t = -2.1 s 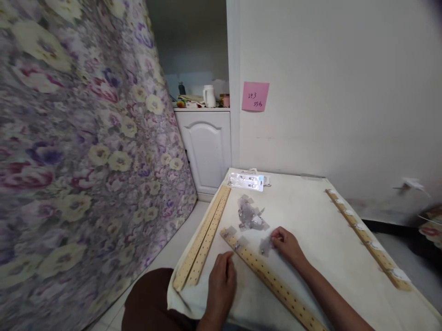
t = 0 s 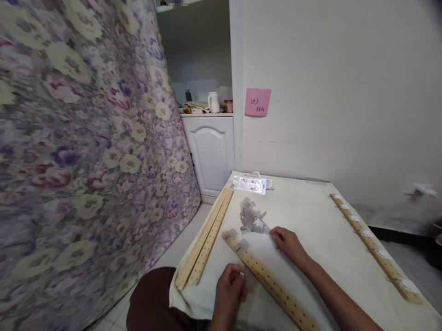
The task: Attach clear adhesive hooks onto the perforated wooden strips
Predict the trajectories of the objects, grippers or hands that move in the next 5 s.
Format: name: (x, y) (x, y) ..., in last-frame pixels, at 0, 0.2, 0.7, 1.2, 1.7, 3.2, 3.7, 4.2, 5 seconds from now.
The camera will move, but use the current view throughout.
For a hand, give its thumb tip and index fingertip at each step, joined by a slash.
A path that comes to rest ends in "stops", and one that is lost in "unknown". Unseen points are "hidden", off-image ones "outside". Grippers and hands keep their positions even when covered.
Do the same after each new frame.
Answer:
clear adhesive hook: (242, 274) (240, 271) (254, 270) (251, 259) (253, 259) (253, 260) (252, 260) (252, 259) (256, 258)
left hand: (246, 273)/(242, 277) (245, 271)/(244, 269) (254, 269)/(251, 269) (247, 272)/(250, 266) (247, 272)/(252, 261) (245, 276)/(253, 266) (244, 277)/(252, 265) (243, 276)/(251, 268) (243, 274)/(248, 276)
right hand: (276, 236)/(271, 237) (276, 238)/(271, 234) (261, 263)/(263, 266) (259, 253)/(257, 257) (260, 253)/(256, 256) (256, 257)/(257, 257) (255, 260)/(256, 256) (252, 257)/(257, 255) (283, 235)/(283, 232)

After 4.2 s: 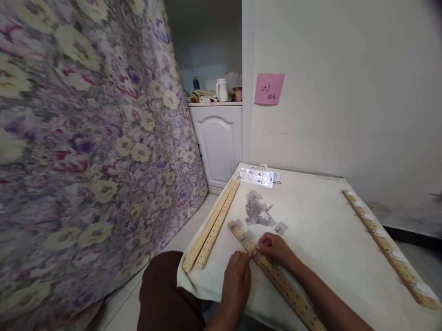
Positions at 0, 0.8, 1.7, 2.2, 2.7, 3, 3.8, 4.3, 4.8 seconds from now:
clear adhesive hook: (281, 228) (281, 227) (283, 243) (270, 261) (269, 265) (269, 266) (271, 266) stops
left hand: (246, 264)/(255, 257) (246, 263)/(252, 265) (248, 263)/(254, 265) (255, 281)/(263, 276) (253, 288)/(265, 272) (254, 288)/(266, 272) (252, 289)/(265, 273) (253, 290)/(267, 273) (254, 290)/(269, 273)
right hand: (256, 248)/(261, 246) (288, 229)/(288, 225) (288, 240)/(286, 235) (274, 260)/(271, 255) (274, 262)/(272, 256) (275, 263)/(274, 259) stops

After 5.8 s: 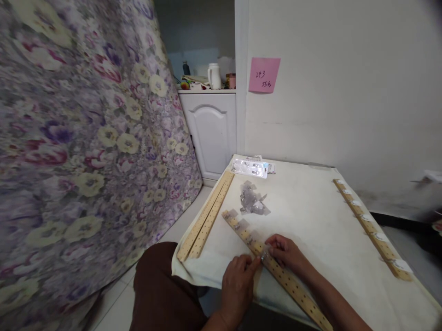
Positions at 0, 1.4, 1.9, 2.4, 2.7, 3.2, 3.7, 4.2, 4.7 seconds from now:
clear adhesive hook: hidden hidden hidden hidden hidden (257, 208) (279, 226) (282, 271) (286, 278)
left hand: (248, 273)/(262, 258) (254, 273)/(262, 258) (252, 272)/(261, 258) (250, 271)/(261, 258) (249, 271)/(259, 258) (243, 268)/(254, 259) (246, 271)/(257, 261) (269, 263)/(275, 262) (284, 277)/(279, 271)
right hand: (269, 250)/(269, 248) (269, 250)/(269, 247) (267, 252)/(267, 248) (266, 252)/(266, 244) (270, 237)/(270, 236) (262, 214)/(263, 215) (290, 235)/(286, 235) (302, 278)/(294, 284) (299, 272)/(296, 271)

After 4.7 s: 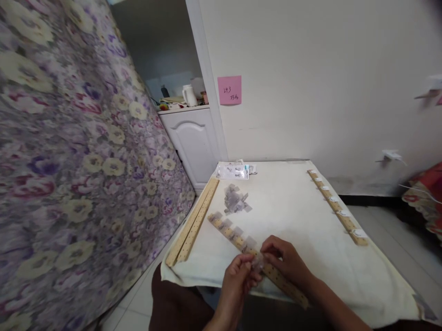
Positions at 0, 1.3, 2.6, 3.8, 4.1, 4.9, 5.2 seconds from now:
clear adhesive hook: (258, 262) (264, 259) (265, 259) (265, 260) (265, 260) (262, 254) (262, 254)
left hand: (254, 261)/(253, 259) (248, 289)/(260, 269) (251, 288)/(260, 268) (252, 287)/(261, 268) (252, 285)/(261, 269) (246, 285)/(256, 268) (231, 261)/(237, 250)
right hand: (269, 256)/(265, 255) (272, 255)/(267, 251) (271, 256)/(266, 250) (267, 257)/(266, 251) (267, 258)/(266, 251) (275, 261)/(281, 263) (279, 287)/(281, 276)

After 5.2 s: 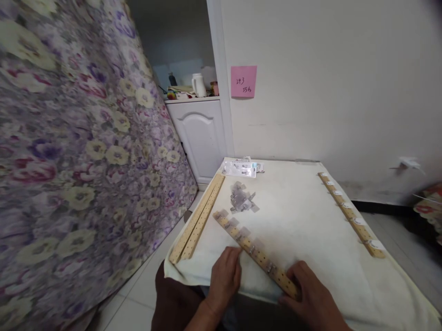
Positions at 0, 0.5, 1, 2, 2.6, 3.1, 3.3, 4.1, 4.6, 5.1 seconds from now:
clear adhesive hook: hidden hidden hidden (248, 204) (270, 224) (290, 265) (287, 271) stops
left hand: (238, 263)/(245, 252) (234, 262)/(241, 251) (233, 265)/(241, 253) (235, 265)/(243, 257) (234, 262)/(242, 255) (239, 273)/(249, 264) (255, 298)/(271, 286) (270, 296)/(282, 277) stops
right hand: (288, 295)/(291, 284) (283, 284)/(286, 282) (283, 286)/(282, 272) (251, 207)/(253, 208) (276, 223)/(279, 226) (293, 265)/(297, 267) stops

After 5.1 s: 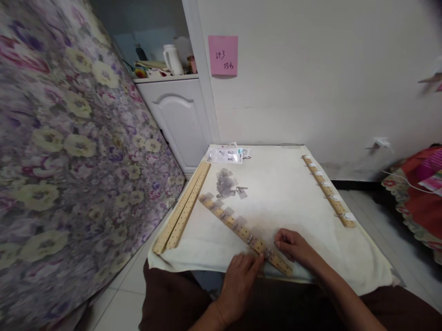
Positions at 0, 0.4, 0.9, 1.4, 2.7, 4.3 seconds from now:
perforated wooden strip: (243, 233) (243, 233) (243, 233) (243, 233) (241, 229) (262, 202)
left hand: (256, 273)/(266, 256) (256, 272)/(266, 256) (257, 271)/(267, 258) (258, 271)/(266, 256) (215, 247)/(222, 235) (210, 245)/(218, 237)
right hand: (275, 243)/(279, 245) (274, 243)/(279, 245) (274, 245)/(276, 244) (270, 249)/(271, 240) (280, 270)/(280, 262) (288, 243)/(290, 246)

